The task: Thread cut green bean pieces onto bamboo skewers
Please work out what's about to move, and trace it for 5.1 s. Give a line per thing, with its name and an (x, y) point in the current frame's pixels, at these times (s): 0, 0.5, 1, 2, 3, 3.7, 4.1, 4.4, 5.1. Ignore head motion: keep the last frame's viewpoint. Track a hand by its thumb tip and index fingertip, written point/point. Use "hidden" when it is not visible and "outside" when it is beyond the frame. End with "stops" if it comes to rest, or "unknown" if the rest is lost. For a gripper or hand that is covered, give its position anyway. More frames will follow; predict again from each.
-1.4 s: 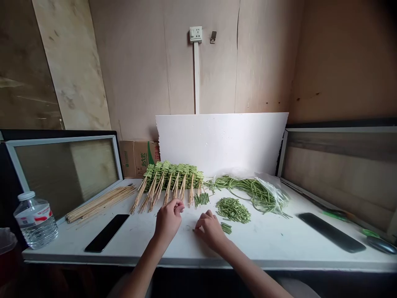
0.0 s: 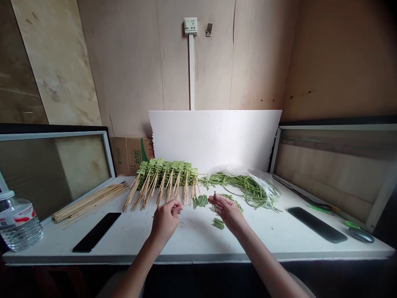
cut green bean piece: hidden hidden hidden (220, 191) (216, 194) (216, 196) (214, 198) stops
left hand: (177, 207)/(181, 210) (176, 208)/(181, 210) (173, 210)/(181, 209) (173, 203)/(177, 204) (176, 205)/(180, 207) (174, 207)/(180, 208) (170, 209)/(179, 207) (168, 211)/(180, 208) (167, 210)/(179, 207)
right hand: (216, 195)/(212, 197) (216, 196)/(212, 197) (215, 198)/(212, 198) (222, 193)/(221, 190) (218, 195)/(216, 193) (217, 197)/(215, 197) (215, 198)/(213, 199) (214, 199)/(212, 200) (212, 200)/(211, 203)

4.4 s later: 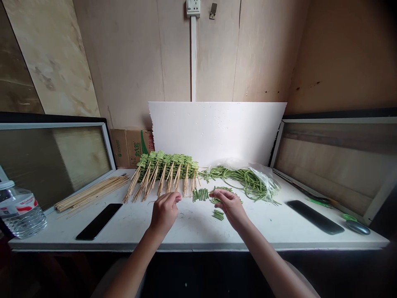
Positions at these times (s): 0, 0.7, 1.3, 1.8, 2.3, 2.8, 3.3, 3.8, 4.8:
cut green bean piece: (214, 191) (213, 192) (211, 194) (211, 196) (208, 196) hidden hidden hidden hidden
right hand: (215, 191)/(214, 192) (213, 192)/(212, 195) (212, 193)/(211, 196) (211, 194)/(211, 198) (209, 195)/(210, 200) (214, 204)/(216, 203) (215, 206)/(219, 206) (220, 190)/(217, 191) (218, 189)/(213, 192)

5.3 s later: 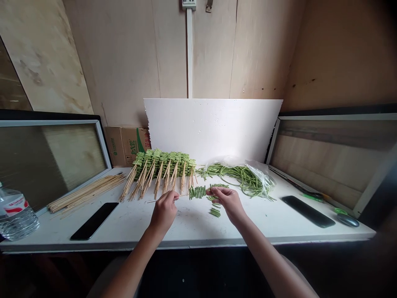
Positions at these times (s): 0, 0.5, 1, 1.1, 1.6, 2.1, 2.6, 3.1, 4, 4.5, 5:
cut green bean piece: hidden hidden hidden hidden hidden (213, 183) (211, 185) (211, 186) (211, 189) (209, 192) (206, 193)

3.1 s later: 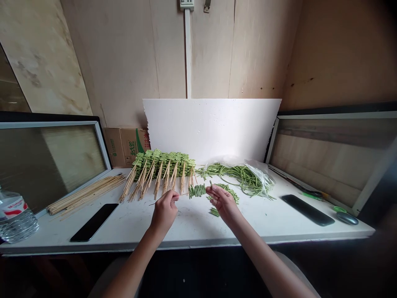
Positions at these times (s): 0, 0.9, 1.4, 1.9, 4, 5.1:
cut green bean piece: (211, 186) (211, 189) (209, 191) (206, 193) hidden hidden
right hand: (214, 186)/(211, 187) (212, 188)/(210, 189) (210, 191)/(208, 191) (207, 192)/(206, 194) (215, 207)/(219, 207) (220, 187)/(217, 186)

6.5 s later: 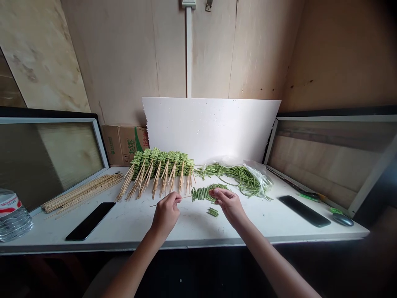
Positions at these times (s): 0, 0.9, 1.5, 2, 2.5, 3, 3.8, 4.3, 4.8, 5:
cut green bean piece: (214, 190) (213, 189) (218, 185) (217, 187) (216, 186) (216, 189) (211, 194) (205, 195) hidden hidden
right hand: (215, 190)/(214, 191) (215, 191)/(214, 187) (219, 187)/(218, 187) (218, 187)/(215, 187) (219, 187)/(215, 188) (218, 188)/(215, 189) (213, 193)/(211, 192) (208, 196)/(207, 197) (217, 199)/(217, 200) (217, 204)/(214, 204)

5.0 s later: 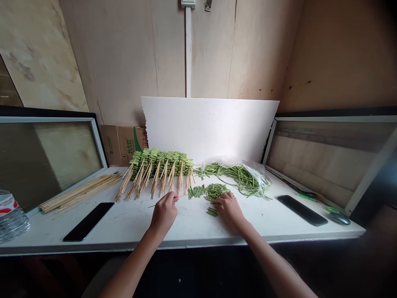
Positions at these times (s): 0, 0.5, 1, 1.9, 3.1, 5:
right hand: (216, 204)/(213, 203) (217, 192)/(216, 191) (219, 188)/(215, 190) (218, 190)/(214, 191) (216, 191)/(213, 192) unknown

